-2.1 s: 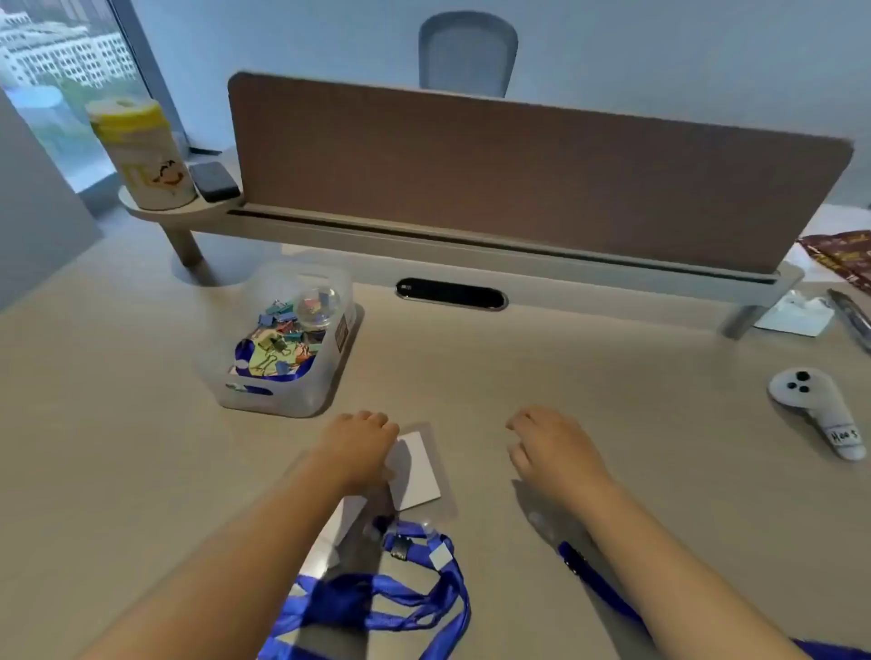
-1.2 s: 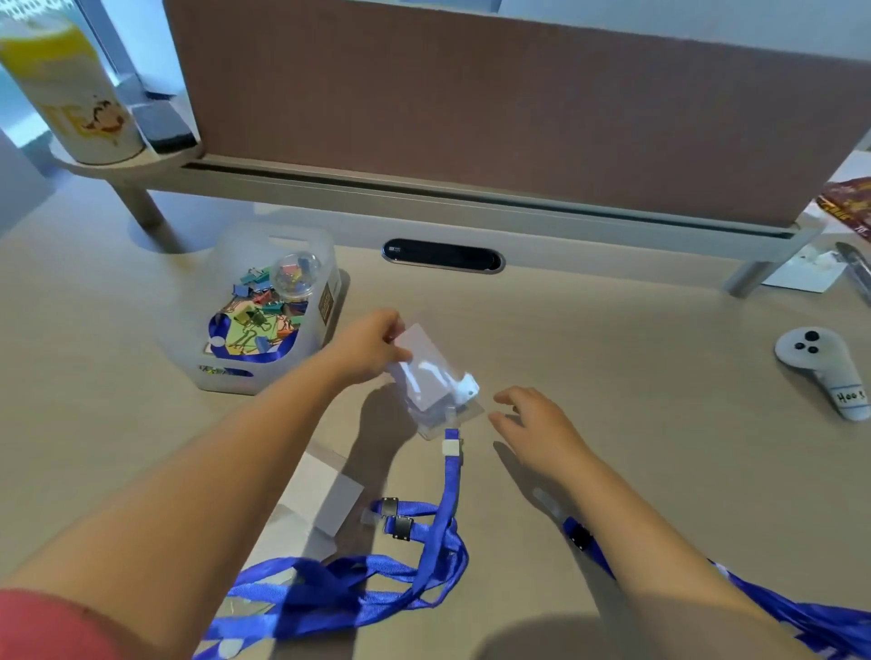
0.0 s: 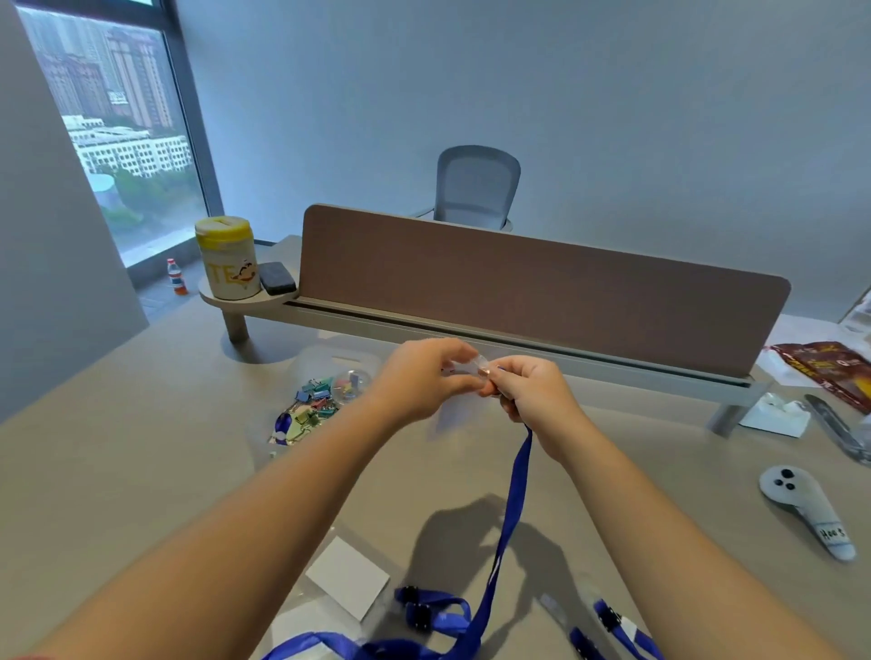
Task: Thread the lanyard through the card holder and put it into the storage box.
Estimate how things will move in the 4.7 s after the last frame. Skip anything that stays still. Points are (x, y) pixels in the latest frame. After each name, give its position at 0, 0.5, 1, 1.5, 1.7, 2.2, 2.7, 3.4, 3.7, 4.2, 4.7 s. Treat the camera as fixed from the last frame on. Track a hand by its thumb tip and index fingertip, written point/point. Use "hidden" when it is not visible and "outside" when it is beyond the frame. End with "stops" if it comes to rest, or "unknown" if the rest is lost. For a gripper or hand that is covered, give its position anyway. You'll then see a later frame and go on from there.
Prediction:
clear card holder with white card: (460, 406) (470, 440) (446, 432) (469, 430) (473, 431) (472, 382) (496, 309) (453, 398) (439, 425) (451, 480) (460, 480)
blue lanyard with white clasp: (512, 517) (525, 526) (512, 518) (512, 504) (513, 505) (526, 502) (594, 464) (542, 463) (560, 491) (549, 556) (556, 543)
left hand: (483, 372)/(478, 344) (482, 380)/(480, 368) (472, 371)/(471, 368) (477, 348)/(485, 359) (479, 347)/(490, 361) (476, 332)/(497, 346) (480, 313)/(471, 312) (449, 358)/(449, 373) (428, 391)/(427, 402) (439, 455)/(439, 471) (450, 450)/(449, 462)
right hand: (488, 364)/(472, 379) (487, 382)/(476, 398) (471, 378)/(471, 394) (480, 352)/(483, 371) (481, 352)/(484, 369) (495, 340)/(495, 349) (522, 300)/(515, 320) (489, 361)/(495, 378) (505, 403)/(498, 408) (545, 514)/(519, 497) (554, 513)/(561, 520)

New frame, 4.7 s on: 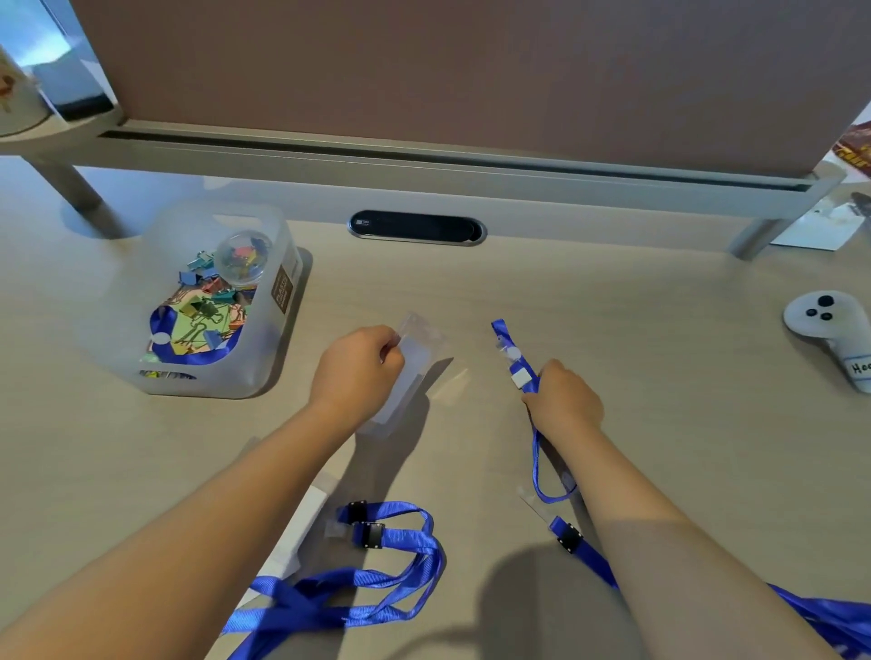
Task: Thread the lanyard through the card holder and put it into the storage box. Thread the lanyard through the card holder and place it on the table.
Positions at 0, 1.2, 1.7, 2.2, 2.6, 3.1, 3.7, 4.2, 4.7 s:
clear card holder with white card: (406, 374) outside (330, 303) (516, 447) (502, 431) (558, 381) (492, 297) (420, 362) (257, 456)
blue lanyard with white clasp: (535, 422) (188, 307) (180, 322) stops
blue lanyard with black buckle: hidden hidden hidden (825, 634) (854, 637) (736, 509) (627, 509) (531, 533) (458, 644)
left hand: (388, 337)/(390, 350) outside (301, 283)/(320, 270) (506, 438)/(497, 425) (484, 416)/(494, 392) (525, 308)/(528, 327) (477, 253)/(478, 211) (407, 318)/(423, 268) (340, 501)/(364, 462)
right hand: (534, 387)/(542, 394) (185, 275)/(174, 282) (448, 336)/(452, 339) (602, 506)/(621, 509) (608, 459)/(627, 462) (645, 283)/(618, 329) (517, 242)/(506, 293) (449, 323)/(433, 350) (379, 487)/(359, 533)

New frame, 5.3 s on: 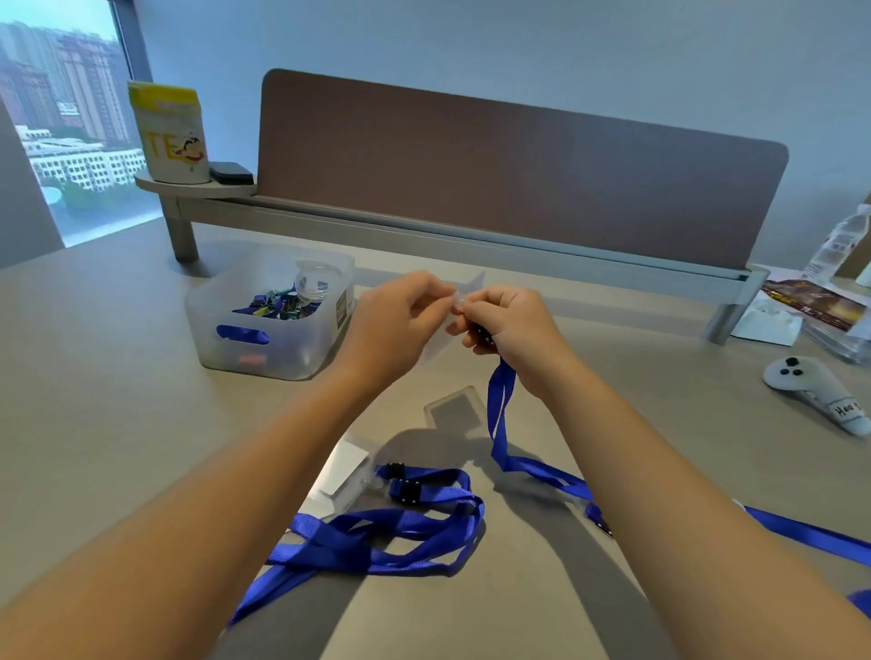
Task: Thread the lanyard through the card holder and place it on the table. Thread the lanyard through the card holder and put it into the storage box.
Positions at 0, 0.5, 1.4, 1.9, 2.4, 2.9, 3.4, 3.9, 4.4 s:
clear card holder with white card: (444, 335) (450, 345) (429, 296) (435, 252) (429, 277) (442, 284) (411, 319) (417, 331) (417, 331)
blue lanyard with black buckle: (524, 465) (517, 454) (499, 449) (511, 422) (596, 399) (592, 306) (564, 341) (577, 348) (577, 348)
left hand: (448, 287)/(446, 276) (459, 292)/(459, 299) (434, 304)/(442, 313) (453, 261)/(458, 263) (443, 293)/(446, 293) (458, 296)/(464, 299) (430, 325)/(426, 327) (426, 336)/(421, 340) (318, 462)/(296, 419)
right hand: (455, 294)/(448, 311) (459, 295)/(445, 310) (479, 321)/(472, 329) (496, 298)/(440, 320) (580, 291)/(573, 287) (614, 286)/(604, 285) (553, 330)/(556, 326) (533, 353)/(520, 359) (446, 415)/(440, 416)

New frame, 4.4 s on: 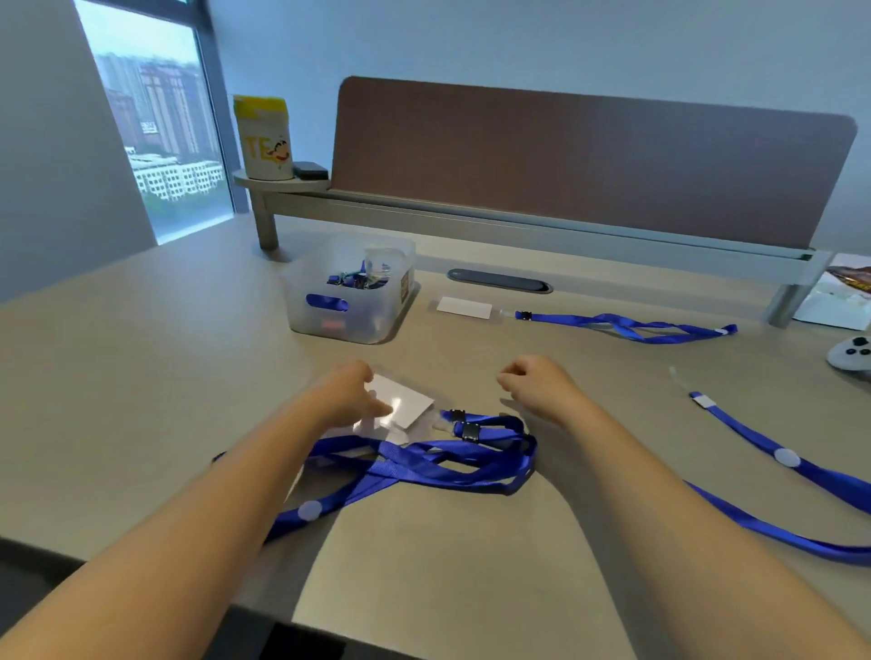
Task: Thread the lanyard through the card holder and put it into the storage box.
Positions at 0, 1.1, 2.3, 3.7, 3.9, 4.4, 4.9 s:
clear card holder with white card: (399, 401) (434, 310) (471, 371) (471, 313) (475, 294) (433, 324) (385, 376)
blue lanyard with black buckle: (429, 460) (454, 476) (491, 440) (516, 432) (527, 437) (513, 462) (458, 482)
left hand: (391, 406)/(371, 373) (402, 275)/(406, 258) (436, 357)/(439, 333) (454, 299)/(449, 296) (461, 301)/(448, 310) (422, 303)/(416, 300) (374, 346)/(365, 337)
right hand: (501, 370)/(495, 375) (465, 381)/(460, 368) (466, 316)/(456, 325) (506, 297)/(509, 313) (516, 302)/(507, 319) (499, 363)/(493, 335) (432, 492)/(454, 468)

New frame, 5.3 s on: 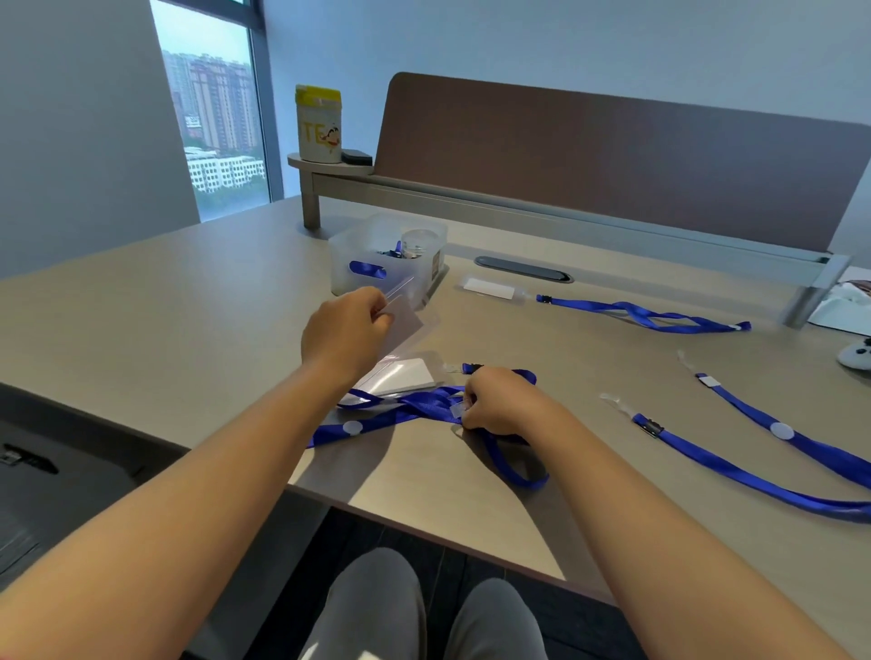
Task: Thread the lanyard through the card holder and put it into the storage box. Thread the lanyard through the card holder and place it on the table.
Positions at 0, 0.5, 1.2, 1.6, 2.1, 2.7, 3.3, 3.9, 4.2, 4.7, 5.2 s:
clear card holder with white card: (404, 323) (356, 301) (330, 216) (329, 225) (461, 237) (592, 342) (590, 325) (586, 340) (592, 311) (502, 311) (589, 326)
blue lanyard with black buckle: (470, 419) (475, 355) (396, 223) (390, 252) stops
blue lanyard with white clasp: (769, 487) (769, 487) hidden hidden hidden outside outside (754, 405) (735, 415) (724, 421) (723, 422)
left hand: (390, 303)/(382, 299) (351, 263)/(344, 272) (318, 188)/(315, 194) (320, 199)/(317, 204) (447, 229)/(450, 229) (575, 331)/(590, 322) (587, 298)/(595, 292) (596, 285)/(605, 277) (595, 281)/(604, 271) (573, 310)/(604, 285) (600, 280)/(607, 273)
right hand: (462, 415)/(470, 415) (471, 294)/(455, 288) (408, 185)/(408, 174) (389, 242)/(389, 238) (522, 283)/(517, 286) (630, 425)/(646, 428) (647, 316)/(646, 330) (620, 290)/(628, 312) (620, 282)/(612, 300) (607, 286)/(598, 301) (603, 290)/(596, 301)

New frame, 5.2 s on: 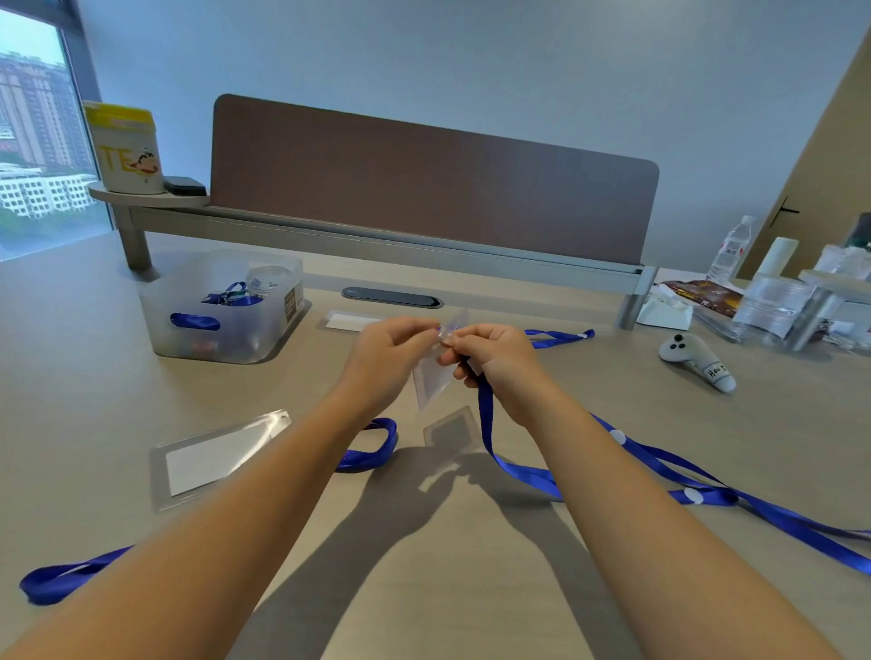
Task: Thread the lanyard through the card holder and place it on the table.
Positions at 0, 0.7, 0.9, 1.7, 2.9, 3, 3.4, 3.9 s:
clear card holder with white card: (434, 370) (436, 352) (452, 320) (367, 278) (383, 282) (390, 290) (354, 334) (361, 347)
blue lanyard with white clasp: (542, 480) (529, 447) (527, 442) (503, 419) (592, 294) (589, 296) (526, 358) (533, 359)
left hand: (436, 324)/(446, 312) (444, 329)/(433, 337) (444, 325)/(434, 334) (386, 280)/(387, 286) (387, 293)/(395, 298) (395, 302)/(402, 305) (359, 349)/(356, 345) (354, 345)/(348, 350)
right hand: (442, 332)/(435, 345) (447, 330)/(433, 336) (446, 327)/(435, 334) (462, 325)/(449, 343) (607, 283)/(589, 278) (603, 284)/(589, 281) (530, 351)/(527, 351) (490, 360)/(488, 362)

